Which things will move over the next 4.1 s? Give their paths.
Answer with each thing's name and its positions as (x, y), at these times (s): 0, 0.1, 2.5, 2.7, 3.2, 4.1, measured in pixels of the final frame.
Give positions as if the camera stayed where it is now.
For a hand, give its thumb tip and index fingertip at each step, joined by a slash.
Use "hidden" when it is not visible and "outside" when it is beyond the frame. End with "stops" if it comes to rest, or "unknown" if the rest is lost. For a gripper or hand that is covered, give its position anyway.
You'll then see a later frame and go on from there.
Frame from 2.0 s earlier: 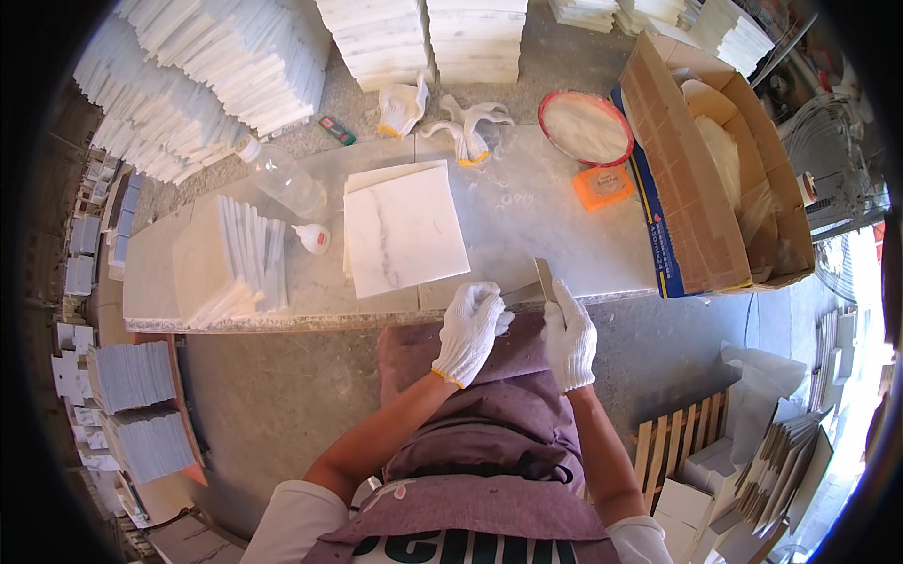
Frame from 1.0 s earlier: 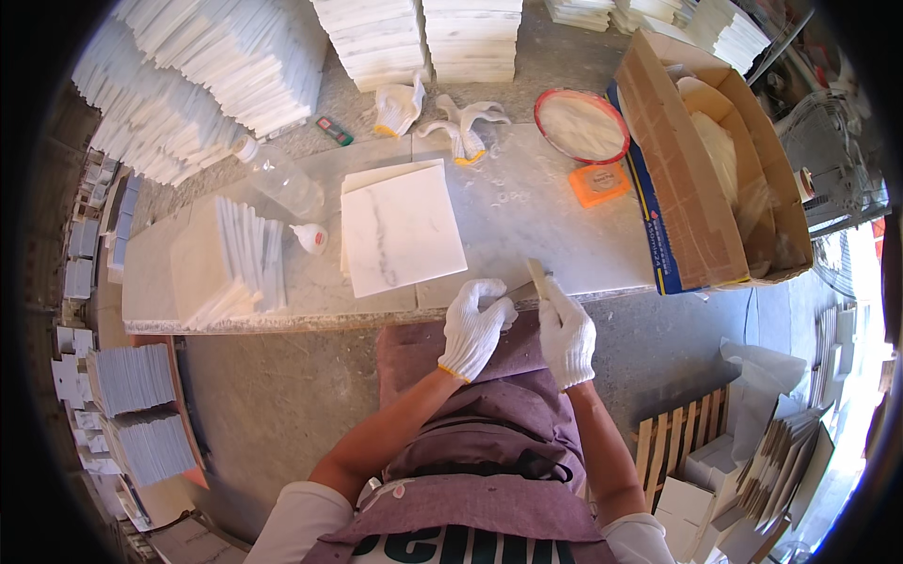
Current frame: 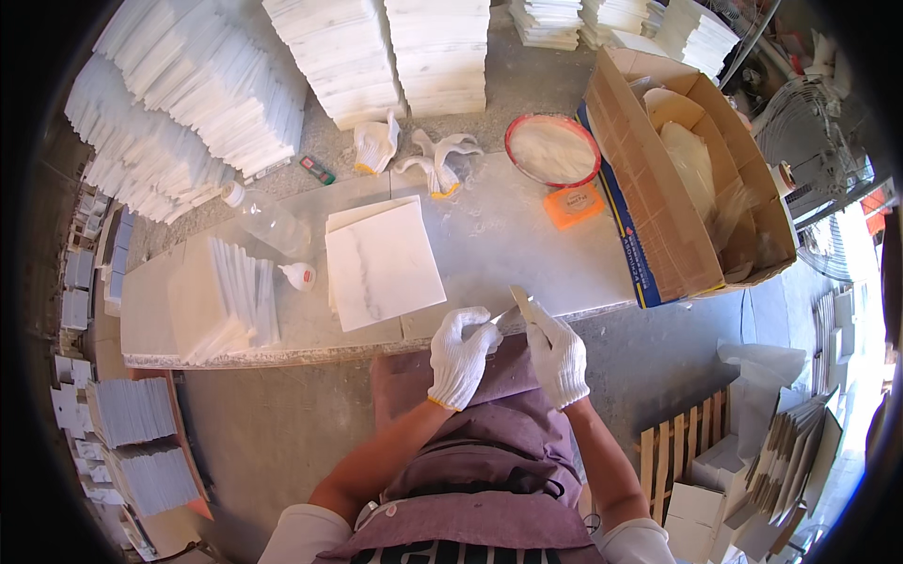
flat metal scraper: (521, 299) (510, 300) (594, 231) stops
thin metal blade: (504, 314) (519, 304) hidden hidden hidden hidden
left hand: (492, 326)/(485, 313) (492, 315)/(485, 304) (542, 292)/(536, 278) (539, 355)/(536, 327) (350, 378)/(323, 347) (297, 216)/(256, 206)
right hand: (524, 333)/(520, 308) (535, 328)/(531, 303) (583, 307)/(610, 284) (556, 328)/(541, 314) (386, 376)/(375, 351) (445, 159)/(465, 140)

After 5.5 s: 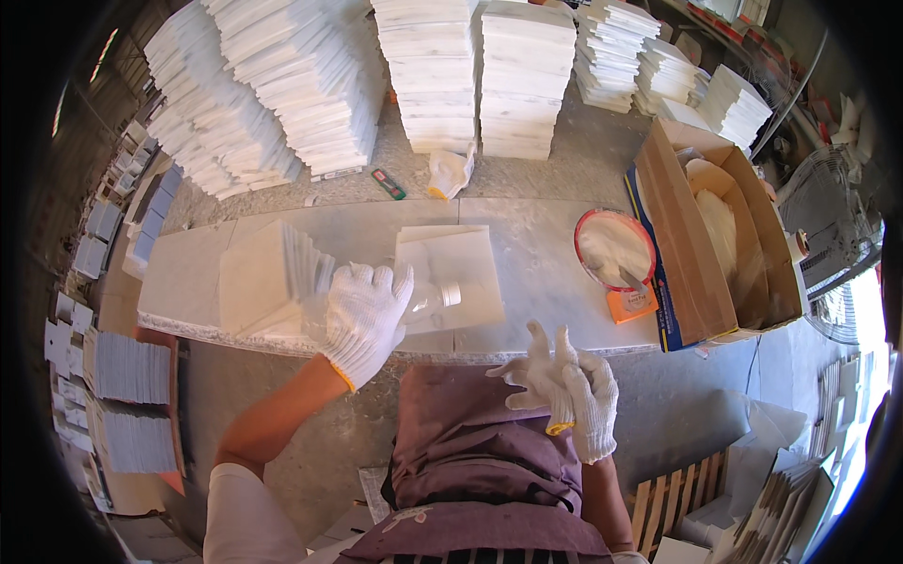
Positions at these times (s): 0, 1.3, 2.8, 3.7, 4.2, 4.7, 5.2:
clear plastic bottle: (395, 296) (349, 179) (349, 200) stops
loose white glove with yellow cuff: (543, 378) (577, 366) (499, 293) (517, 300) (500, 279) (505, 315) (498, 282)
left hand: (394, 316)/(406, 269) (372, 191)/(341, 148) (458, 338)/(455, 310) (463, 337)/(458, 311) (461, 337)/(457, 310) stops
right hand: (574, 371)/(570, 360) (600, 363)/(603, 342) (502, 308)/(494, 295) (522, 297)/(509, 279) (507, 281)/(493, 267) (507, 315)/(498, 303) (503, 289)/(489, 272)

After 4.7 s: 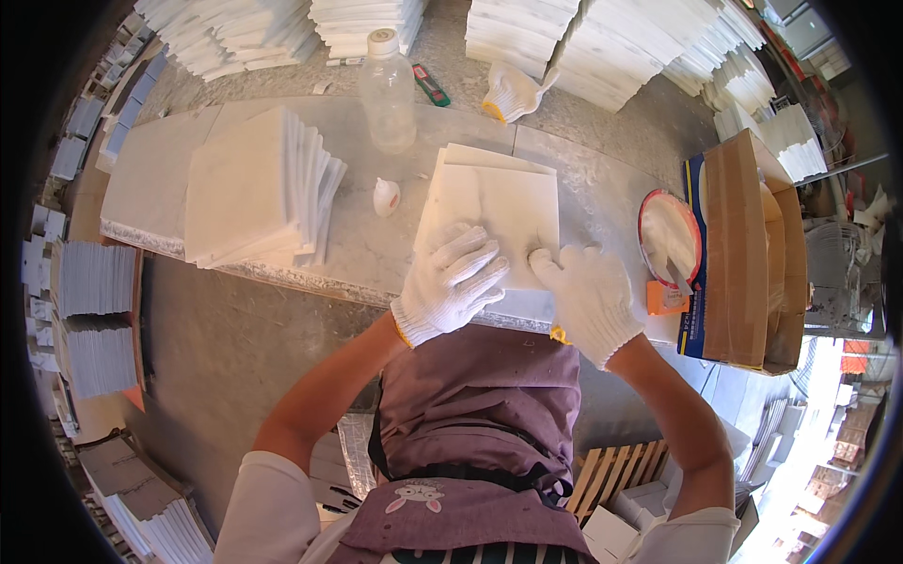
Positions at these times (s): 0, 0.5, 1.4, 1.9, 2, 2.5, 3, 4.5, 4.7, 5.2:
clear plastic bottle: (388, 94) (388, 94) (375, 91) (493, 88) (517, 171) (523, 238) (544, 231) (574, 201) (562, 194) (512, 138)
loose white glove with yellow cuff: (550, 279) (548, 238) (568, 353) (602, 348) (589, 344) (564, 346) (561, 334) (553, 322) (550, 317) (576, 308)
left hand: (493, 294)/(501, 266) (489, 290)/(500, 264) (417, 90)/(379, 63) (521, 140)/(504, 48) (515, 215)/(552, 120) (490, 264)/(581, 206) (498, 255)/(609, 211) (567, 219)/(638, 214) (568, 215)/(635, 210) (505, 171)/(546, 90)
right hand: (554, 281)/(549, 265) (554, 248)/(543, 225) (608, 349)/(591, 335) (641, 340)/(621, 300) (626, 330)/(612, 288) (593, 321)/(599, 277) (595, 317)/(585, 273) (590, 304)/(579, 263) (588, 302)/(579, 262) (627, 295)/(601, 249)

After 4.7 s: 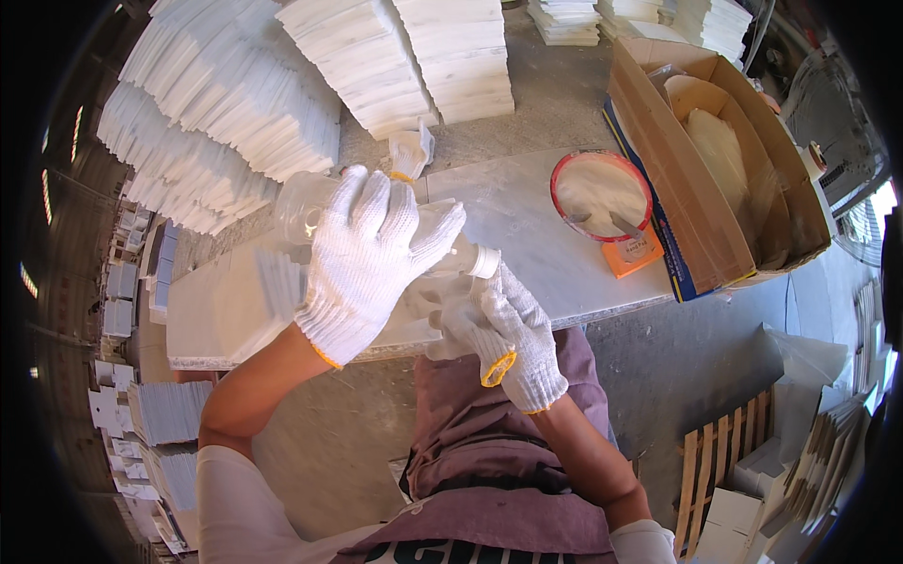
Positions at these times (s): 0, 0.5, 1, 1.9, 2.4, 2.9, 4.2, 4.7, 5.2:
clear plastic bottle: (378, 230) (369, 204) (296, 214) stops
loose white glove with yellow cuff: (466, 321) (471, 306) (562, 309) (474, 256) (480, 272) (476, 260) (469, 250) (478, 272) (477, 253)
left hand: (400, 240)/(451, 205) (385, 227)/(371, 158) (309, 202)/(284, 194) (436, 309)/(420, 274) (451, 316)/(429, 282) stops
right hand: (488, 296)/(484, 265) (507, 275)/(482, 247) (577, 290)/(564, 260) (488, 280)/(462, 260) (489, 276)/(473, 268) (481, 258)/(468, 249) (475, 248)/(463, 242) (485, 271)/(475, 264) (482, 257)/(475, 251)

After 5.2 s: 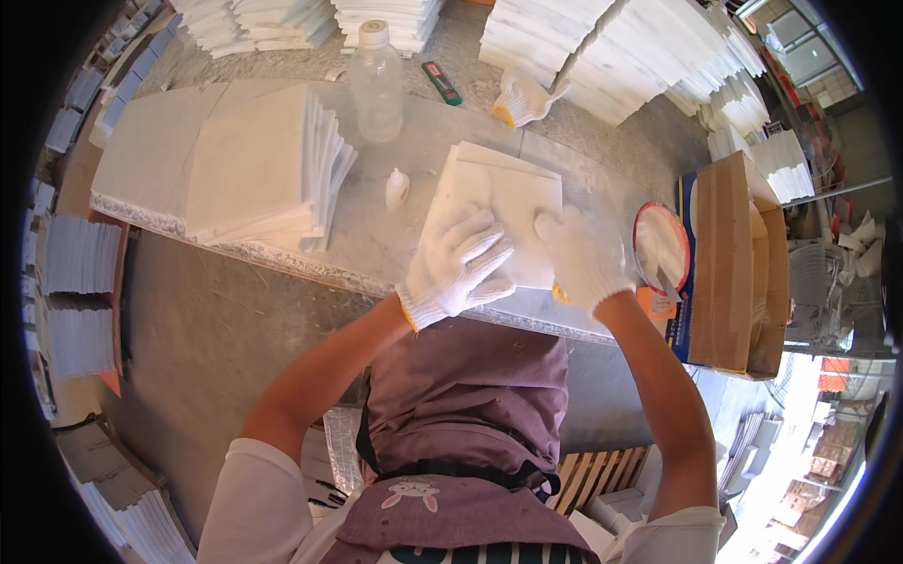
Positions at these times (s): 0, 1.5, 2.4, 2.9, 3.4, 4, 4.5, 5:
loose white glove with yellow cuff: (553, 240) (564, 229) (555, 279) (558, 226) (553, 244) (548, 249) (532, 236) (524, 234)
right hand: (557, 246)/(551, 236) (571, 244)/(563, 227) (566, 274)/(553, 247) (564, 245)/(553, 218) (562, 252)/(551, 236) (558, 243)/(549, 235) (544, 250)/(538, 238) (545, 249)/(534, 231)

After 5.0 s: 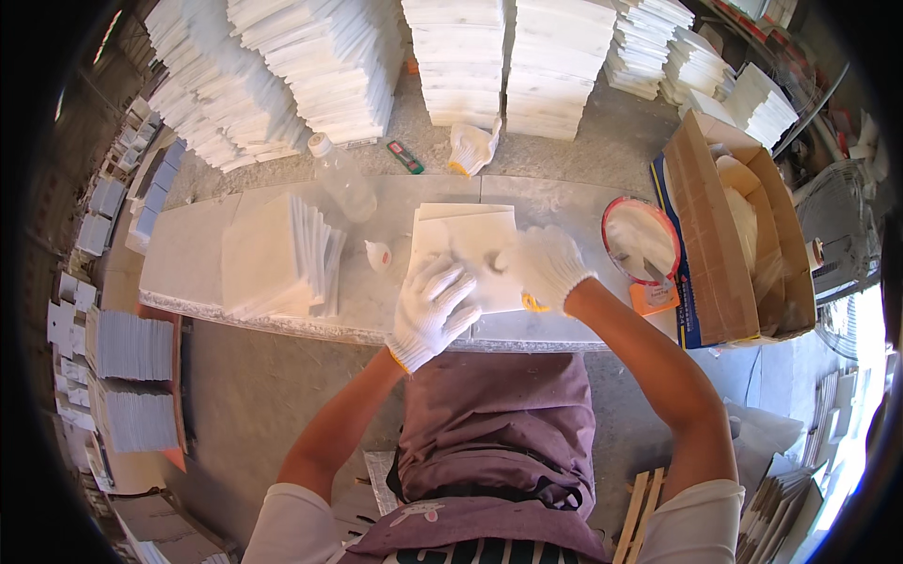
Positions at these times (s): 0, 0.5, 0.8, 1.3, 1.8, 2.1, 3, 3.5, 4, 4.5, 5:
loose white glove with yellow cuff: (514, 266) (562, 239) (524, 183) stops
white marble tile with grey vein: (467, 261) (471, 262) (468, 258) (467, 265) (471, 262) (469, 265) (468, 265) (468, 263) (471, 263) (439, 259) (247, 245)
left hand: (473, 309)/(471, 281) (475, 309)/(479, 282) (516, 307)/(519, 271) (490, 372)/(491, 353) (455, 300)/(483, 313) (455, 295)/(482, 310) (456, 297)/(483, 313) (441, 300)/(471, 314) (451, 297)/(467, 303) (422, 321)/(424, 312) (223, 287)/(235, 274)
right hand: (525, 275)/(509, 261) (544, 227)/(542, 229) (546, 166)/(556, 134) (501, 313)/(495, 272) (493, 305)/(489, 265) (500, 329)/(495, 288) (500, 308)/(497, 270) (496, 330)/(492, 293) (519, 419)/(516, 390) (530, 411)/(525, 394) (514, 407)/(512, 390)

